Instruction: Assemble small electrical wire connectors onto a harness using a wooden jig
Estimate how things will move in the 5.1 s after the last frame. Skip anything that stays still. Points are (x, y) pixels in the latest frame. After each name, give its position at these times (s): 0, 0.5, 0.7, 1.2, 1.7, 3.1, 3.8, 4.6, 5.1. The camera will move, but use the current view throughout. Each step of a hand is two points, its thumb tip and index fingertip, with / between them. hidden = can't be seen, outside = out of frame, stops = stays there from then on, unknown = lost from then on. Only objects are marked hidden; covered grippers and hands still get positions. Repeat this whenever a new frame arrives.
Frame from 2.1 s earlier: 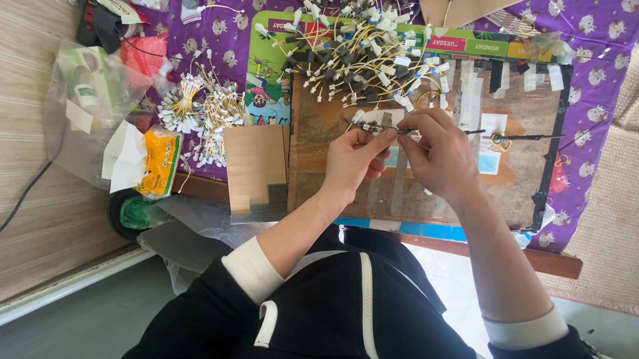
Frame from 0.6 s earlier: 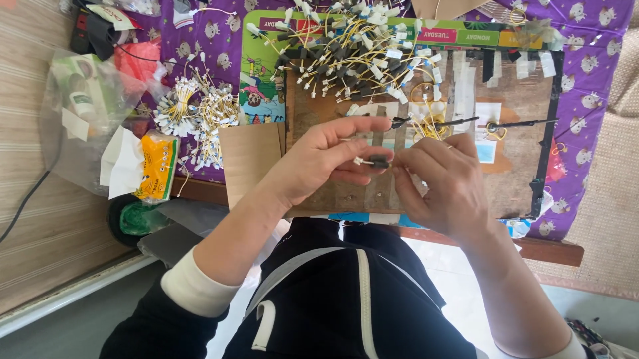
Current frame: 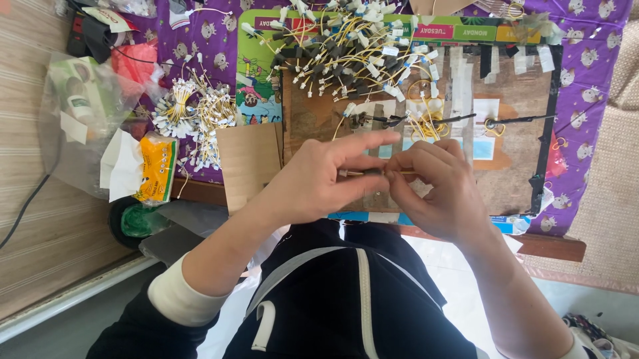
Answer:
yellow wire with white connectors: hidden hidden hidden (432, 161) (406, 178) (380, 119) (387, 116) (399, 151) (397, 158)
dark gray foam square: (273, 190) (273, 190) (273, 190) (273, 190) (263, 179) (376, 126) (377, 127) (391, 149) (389, 155)
left hand: (384, 184)/(401, 134) (367, 58)/(372, 16) (303, 112)/(309, 101) (278, 198)/(272, 185) (277, 189)/(254, 178) (381, 133)/(370, 139) (374, 129)/(382, 161) (388, 150)/(387, 120) (401, 164)/(407, 136)
right hand: (391, 171)/(389, 174) (446, 131)/(443, 128) (442, 136)/(441, 137) (444, 141)/(442, 139) (441, 159)/(427, 150) (396, 126)/(391, 111) (398, 117)/(392, 117) (410, 150)/(406, 152) (404, 162)/(404, 169)

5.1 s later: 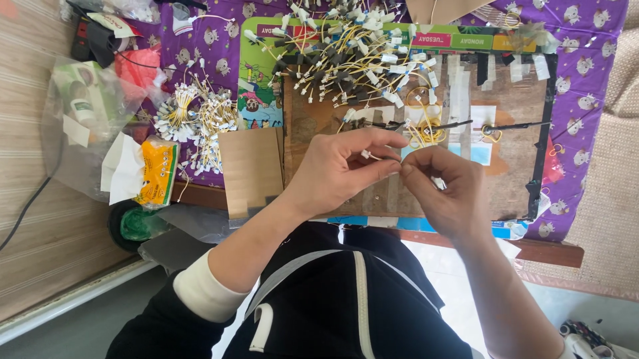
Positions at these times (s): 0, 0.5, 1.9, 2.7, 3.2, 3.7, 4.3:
yellow wire with white connectors: hidden hidden (393, 196) (373, 120) (380, 123) (386, 124) (389, 127)
dark gray foam square: hidden hidden (273, 159) (320, 143) (353, 132) (377, 129) (378, 127)
left hand: (401, 168)/(407, 141) (303, 122)/(304, 112) (291, 179)/(273, 157) (344, 123)/(320, 104) (358, 144)/(345, 140) (383, 135)/(371, 143) (384, 133)/(372, 143)
right hand: (404, 165)/(404, 173) (431, 143)/(431, 141) (420, 190)/(401, 176) (377, 121)/(372, 123) (395, 126)/(389, 121) (397, 128)/(389, 118) (399, 128)/(391, 123)

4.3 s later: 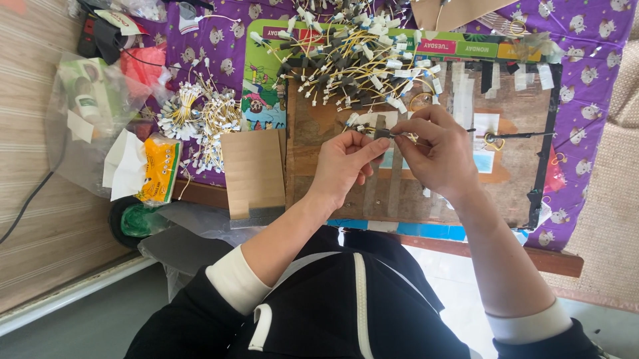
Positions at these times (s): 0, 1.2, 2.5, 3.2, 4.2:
yellow wire with white connectors: hidden hidden hidden (437, 173) (382, 132)
left hand: (388, 141)/(375, 150) (341, 93)/(388, 129) (375, 111)/(375, 101) (253, 222)/(245, 203) (267, 225)/(254, 213)
right hand: (403, 135)/(395, 131) (402, 134)/(396, 135) (434, 155)/(430, 153) (442, 151)/(448, 151) (398, 133)/(394, 135)

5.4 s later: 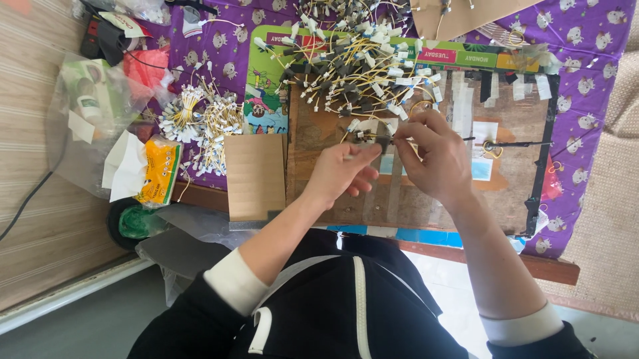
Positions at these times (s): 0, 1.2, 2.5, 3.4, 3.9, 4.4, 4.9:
yellow wire with white connectors: (392, 139) (400, 177) hidden hidden hidden hidden hidden
dark gray foam square: (381, 145) (392, 177) hidden hidden hidden hidden hidden
yellow wire with white connectors: hidden hidden (452, 176) (377, 136) (385, 137) (388, 138) (395, 145)
dark gray foam square: hidden hidden (259, 220) (271, 185) (378, 145) (381, 140) (387, 142)
left hand: (382, 146)/(371, 159) (394, 193)/(399, 145) (253, 230)/(264, 216) (267, 196)/(267, 184) (377, 152)/(354, 123) (384, 140)/(351, 116) (359, 133)/(388, 151)
right hand: (402, 138)/(399, 137) (408, 175)/(405, 181) (451, 166)/(454, 162) (383, 136)/(383, 136) (396, 144)/(393, 132) (395, 144)/(394, 138) (404, 150)/(401, 148)

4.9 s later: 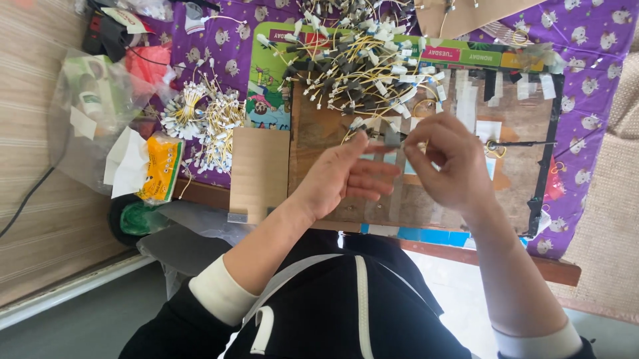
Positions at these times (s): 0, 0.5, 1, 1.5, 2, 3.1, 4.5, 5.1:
yellow wire with white connectors: (399, 145) (399, 165) (406, 173) hidden hidden hidden hidden hidden
dark gray foam square: (391, 141) (391, 162) (401, 171) hidden hidden hidden hidden hidden
yellow wire with white connectors: hidden hidden hidden hidden hidden (391, 137) (385, 162) (392, 172)
dark gray foam square: (238, 216) (238, 216) (238, 216) hidden hidden (361, 157) (377, 161) (382, 170)
left hand: (364, 131)/(392, 150) (402, 172)/(386, 130) (399, 189)/(397, 123) (335, 90)/(325, 53) (233, 230)/(249, 214) (362, 167)/(343, 107) (359, 126)/(385, 147) (358, 140)/(377, 125)
right hand: (409, 149)/(406, 147) (408, 167)/(406, 168) (415, 172)/(410, 176) (439, 168)/(445, 167) (439, 174)/(441, 169) (401, 139)/(399, 134) (396, 158)/(390, 161) (398, 174)/(395, 174)

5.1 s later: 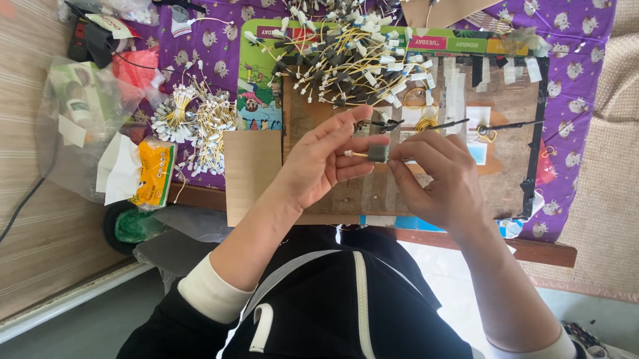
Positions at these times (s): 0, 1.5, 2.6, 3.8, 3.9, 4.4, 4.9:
yellow wire with white connectors: hidden hidden hidden (398, 187) (387, 188) (393, 129) (395, 128)
dark gray foam square: (278, 215) (278, 215) (278, 215) hidden hidden (362, 136) (387, 138)
left hand: (352, 125)/(370, 111) (290, 132)/(289, 107) (267, 169)/(269, 158) (334, 201)/(316, 148) (383, 206)/(364, 139) (369, 125)/(351, 89) (394, 147)/(383, 147)
right hand: (393, 158)/(391, 158) (352, 217)/(348, 218) (429, 196)/(428, 203) (383, 170)/(373, 157) (376, 172)/(369, 158) (398, 131)/(397, 126) (404, 132)/(398, 122)

